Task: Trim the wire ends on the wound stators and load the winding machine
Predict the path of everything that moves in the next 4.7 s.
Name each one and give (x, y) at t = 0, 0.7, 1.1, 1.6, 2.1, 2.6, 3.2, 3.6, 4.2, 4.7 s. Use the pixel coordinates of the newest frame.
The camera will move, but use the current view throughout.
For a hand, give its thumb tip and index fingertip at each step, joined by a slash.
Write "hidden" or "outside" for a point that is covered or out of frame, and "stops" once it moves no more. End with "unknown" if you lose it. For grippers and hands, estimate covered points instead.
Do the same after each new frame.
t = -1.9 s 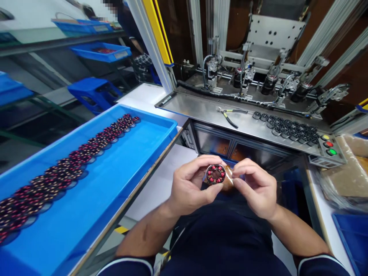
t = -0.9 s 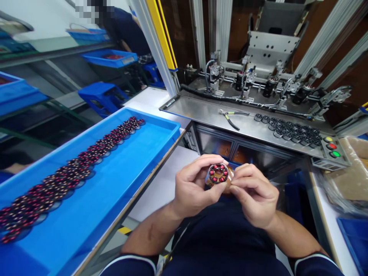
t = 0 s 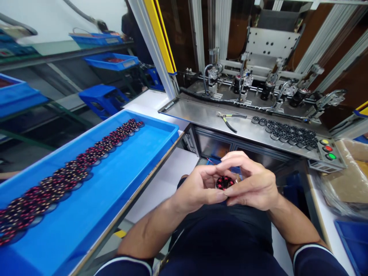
stator with red windings: (225, 183) (223, 180) (223, 174) (226, 167) (226, 177) (229, 173) (228, 177) (227, 180) (236, 180) (233, 175)
left hand: (230, 199)/(237, 181) (234, 195)/(224, 170) (228, 197)/(220, 160) (211, 187)/(219, 165) (209, 186)/(227, 175) (229, 193)/(224, 171) (228, 190)/(223, 169) (210, 183)/(225, 169) (235, 187)/(237, 174) (225, 197)/(221, 170)
right hand: (229, 207)/(224, 199) (238, 184)/(233, 186) (237, 175)/(233, 181) (238, 168)/(234, 176) (239, 177)/(235, 183) (240, 172)/(240, 182) (235, 169)/(235, 182) (239, 177)/(236, 185) (245, 192)/(246, 174) (246, 175)/(244, 180)

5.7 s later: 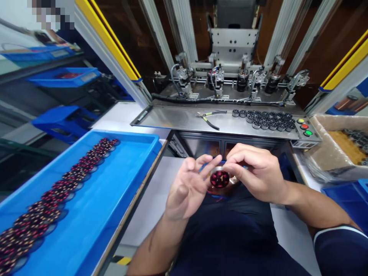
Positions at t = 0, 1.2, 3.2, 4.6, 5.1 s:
stator with red windings: (220, 178) (215, 174) (229, 173) (222, 174) (221, 177)
left hand: (189, 183)/(203, 170) (211, 187)/(205, 164) (213, 179)/(201, 152) (226, 187)/(223, 165) (218, 189)/(221, 162)
right hand: (223, 166)/(228, 174) (225, 161)/(227, 171) (227, 191)/(222, 169) (230, 175)/(235, 183) (227, 183)/(234, 182)

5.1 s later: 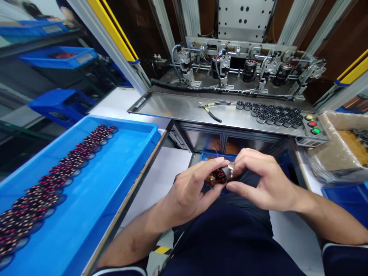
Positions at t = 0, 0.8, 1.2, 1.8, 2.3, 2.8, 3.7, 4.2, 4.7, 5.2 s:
stator with red windings: (223, 174) (194, 163) (174, 170) (172, 169) (178, 166) (189, 163) (187, 169) (183, 172) (185, 175) (187, 176)
green and black wire cutters: (209, 107) (209, 107) (209, 107) (210, 109) (225, 99) (225, 189) (215, 192) (213, 193) stops
left hand: (219, 185)/(225, 158) (198, 175)/(193, 154) (175, 174)/(174, 163) (172, 172)/(171, 163) (184, 175)/(180, 154) (197, 171)/(190, 152) (196, 178)/(187, 160) (185, 174)/(182, 166) (189, 178)/(186, 170) (191, 182)/(188, 173)
right hand: (230, 181)/(238, 181) (225, 125)/(225, 116) (210, 119)/(212, 102) (211, 116)/(214, 107) (229, 101)/(222, 99) (223, 211)/(219, 180) (220, 201)/(206, 183) (220, 206)/(204, 180) (219, 203)/(203, 181) (218, 201)/(204, 176)

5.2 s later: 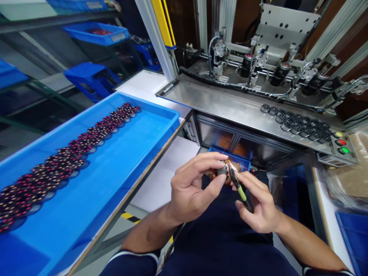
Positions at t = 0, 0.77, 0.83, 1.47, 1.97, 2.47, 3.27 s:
stator with red windings: (222, 171) (227, 174) (227, 174) (227, 172) (226, 173) (225, 172) (192, 172)
green and black wire cutters: (240, 190) (255, 179) (258, 181) (254, 204) (252, 200) (255, 185) (229, 104)
left hand: (222, 177)/(226, 168) (226, 184)/(227, 166) (225, 181)/(229, 169) (224, 180)/(229, 172) (223, 181)/(226, 170) (222, 178)/(226, 173) (177, 179)/(190, 145)
right hand: (238, 201)/(233, 174) (251, 193)/(249, 168) (254, 196)/(252, 170) (263, 231)/(253, 191) (258, 226)/(248, 188) (254, 210)/(251, 177) (232, 114)/(230, 104)

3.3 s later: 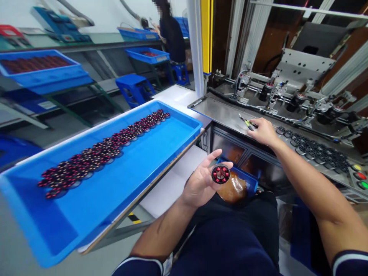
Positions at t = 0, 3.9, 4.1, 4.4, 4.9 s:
green and black wire cutters: (248, 123) hidden hidden hidden outside
left hand: (212, 177)/(219, 153) outside outside outside outside

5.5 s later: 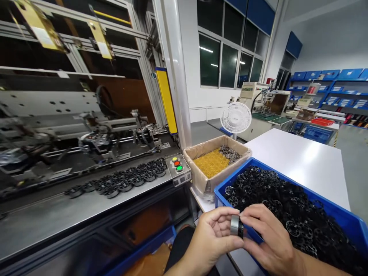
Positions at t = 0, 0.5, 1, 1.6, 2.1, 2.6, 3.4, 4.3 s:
bare silver stator core: (235, 225) (232, 224) (230, 226) (228, 228) (227, 229) (231, 230) (226, 226) (229, 233)
black plastic end cap: (241, 227) (238, 224) (235, 226) (237, 231) (235, 231) (237, 228) (241, 225) (234, 232)
left hand: (246, 250)/(237, 216) (240, 244)/(236, 214) (238, 246)/(234, 216) unknown
right hand: (244, 236)/(241, 223) (245, 231)/(238, 218) (242, 231)/(234, 220) (236, 246)/(234, 225) (234, 243)/(232, 224) (233, 238)/(229, 215) (244, 218)/(240, 218) (245, 235)/(234, 227)

